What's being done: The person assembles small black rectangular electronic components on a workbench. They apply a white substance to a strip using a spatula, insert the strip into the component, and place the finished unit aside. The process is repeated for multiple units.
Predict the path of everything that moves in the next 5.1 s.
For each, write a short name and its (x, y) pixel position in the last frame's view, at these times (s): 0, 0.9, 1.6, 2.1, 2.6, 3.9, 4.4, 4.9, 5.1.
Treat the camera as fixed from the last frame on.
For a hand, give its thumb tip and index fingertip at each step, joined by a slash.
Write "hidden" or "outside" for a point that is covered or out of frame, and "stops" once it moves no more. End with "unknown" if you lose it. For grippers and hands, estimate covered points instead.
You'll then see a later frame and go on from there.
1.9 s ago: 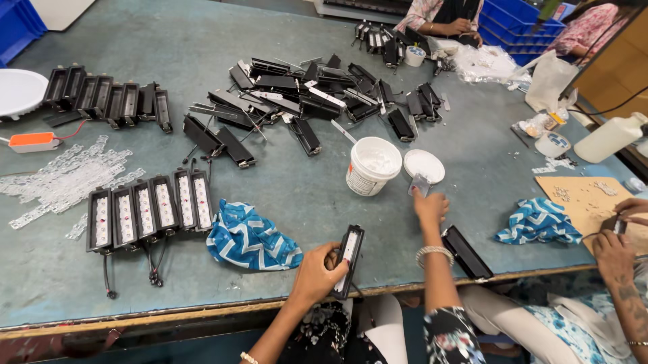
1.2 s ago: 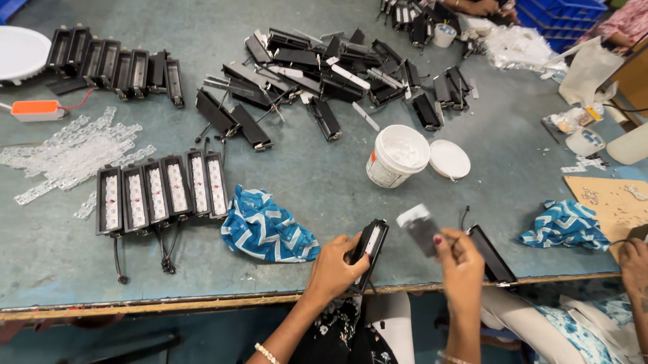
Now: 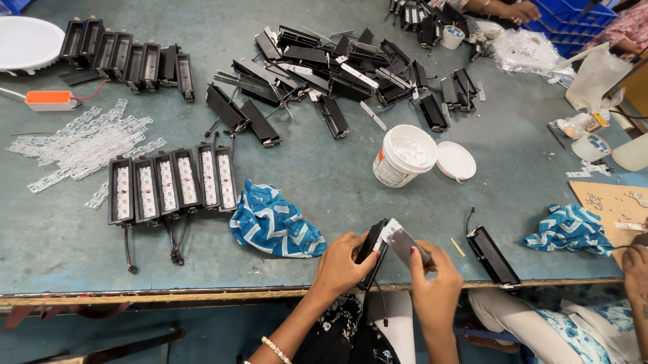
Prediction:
black rectangular housing with white LED strip: (373, 254) (375, 251) (377, 250) (375, 239) (545, 194) (521, 207) stops
flat metal spatula: (404, 244) (429, 171) (415, 181) (440, 206) (441, 215) (379, 208) (388, 210) (433, 224) (425, 226)
left hand: (376, 254)/(370, 232) (376, 253)/(369, 234) (377, 253)/(369, 235) (383, 237)/(379, 237) (551, 196)/(543, 205) (588, 232)/(588, 174) (518, 277)/(534, 226) (501, 268)/(518, 249) (500, 269)/(514, 250)
right hand: (415, 250)/(420, 243) (439, 192)/(438, 173) (420, 207)/(420, 186) (446, 226)/(447, 213) (460, 234)/(455, 221) outside outside (469, 235)/(468, 226) (439, 238)/(438, 230)

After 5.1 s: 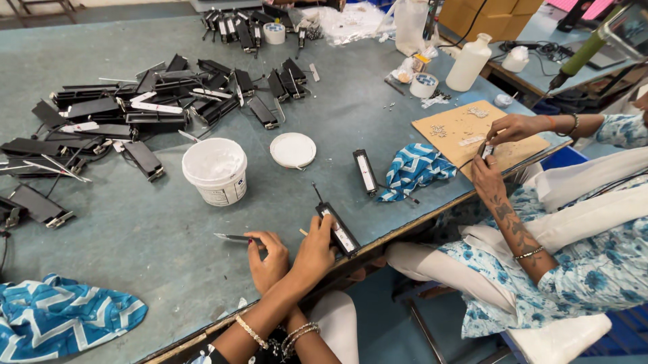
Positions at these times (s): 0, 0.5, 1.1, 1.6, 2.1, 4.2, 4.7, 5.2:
black rectangular housing with white LED strip: (337, 230) (339, 232) (341, 225) (162, 233) outside hidden hidden hidden
left hand: (332, 248)/(333, 225) (329, 237)/(330, 225) (346, 231)/(328, 215) (144, 243)/(112, 208) outside unknown
right hand: (259, 244)/(255, 237) (257, 244)/(254, 237) (255, 243)/(250, 236) (261, 243)/(258, 240) (243, 248)/(240, 240) (259, 243)/(252, 236) (253, 242)/(248, 234) (259, 239)/(254, 229)

